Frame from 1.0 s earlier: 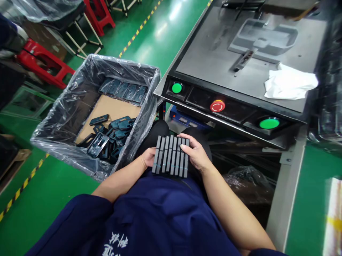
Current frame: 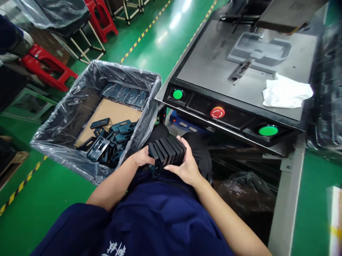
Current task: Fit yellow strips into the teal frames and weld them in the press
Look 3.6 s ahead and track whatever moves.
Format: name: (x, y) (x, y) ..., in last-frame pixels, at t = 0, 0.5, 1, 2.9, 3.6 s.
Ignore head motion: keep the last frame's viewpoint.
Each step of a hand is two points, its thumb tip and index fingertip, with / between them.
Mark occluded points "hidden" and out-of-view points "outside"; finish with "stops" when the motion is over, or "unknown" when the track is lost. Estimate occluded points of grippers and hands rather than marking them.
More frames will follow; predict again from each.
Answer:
stack of teal frames: (167, 152) (165, 158) (165, 160) (160, 168) (165, 160)
left hand: (158, 164)/(163, 155) (159, 167)/(167, 144) (157, 166)/(166, 148) (150, 162)/(156, 158) (155, 161)/(156, 145)
right hand: (165, 167)/(182, 137) (165, 169)/(174, 142) (167, 168)/(174, 146) (174, 158)/(170, 154) (184, 173)/(179, 140)

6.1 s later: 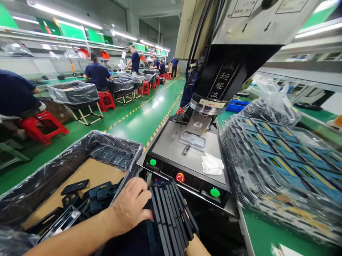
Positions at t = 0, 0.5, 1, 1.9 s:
stack of teal frames: (170, 219) (160, 226) (142, 221) (162, 145)
left hand: (152, 209)/(151, 198) (143, 249)/(174, 210) (129, 240)/(149, 198) (167, 140)/(166, 144)

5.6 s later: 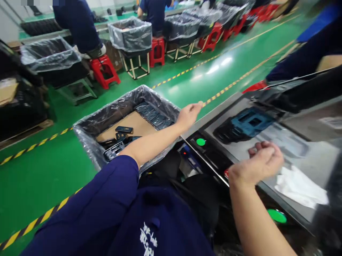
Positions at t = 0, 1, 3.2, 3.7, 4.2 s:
left hand: (198, 103)/(199, 110) (146, 144)/(145, 140) (142, 143)/(143, 136) (145, 141)/(143, 141) (144, 149)/(142, 148)

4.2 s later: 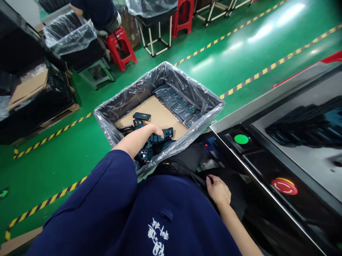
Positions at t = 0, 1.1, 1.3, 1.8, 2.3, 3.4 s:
bunch of teal frames: (162, 135) (152, 119) (156, 126) (163, 135) (164, 137) (166, 139)
left hand: (163, 139)/(162, 137) (154, 122)/(154, 120) (156, 129)/(156, 126) (166, 138)/(164, 136) (162, 145)/(167, 134) (165, 146)/(173, 131)

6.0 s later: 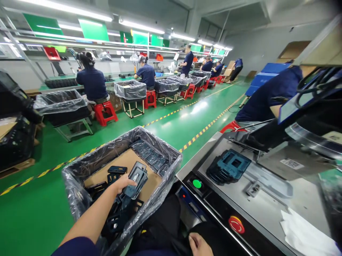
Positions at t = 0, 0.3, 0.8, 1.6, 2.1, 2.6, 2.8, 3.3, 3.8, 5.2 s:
bunch of teal frames: (135, 181) (147, 181) (177, 206) (179, 206) (186, 240) (183, 240) (186, 245) (186, 249) (182, 244) (157, 236)
left hand: (137, 184)/(139, 179) (146, 185)/(149, 178) (172, 213)/(176, 203) (177, 213)/(179, 202) (172, 219)/(185, 235) (172, 225)/(174, 229) (177, 229)/(181, 230) (175, 235)/(180, 231) (171, 224)/(177, 229) (157, 224)/(162, 226)

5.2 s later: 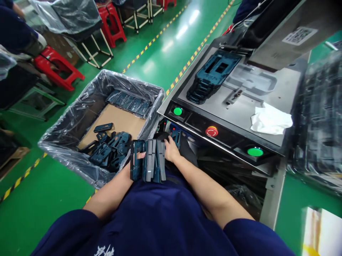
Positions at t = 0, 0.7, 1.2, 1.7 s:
bunch of teal frames: (148, 161) (149, 158) (154, 151) (158, 157)
left hand: (146, 154)/(151, 153) (146, 153)/(153, 153) (148, 147)/(155, 148) (153, 151)/(160, 151)

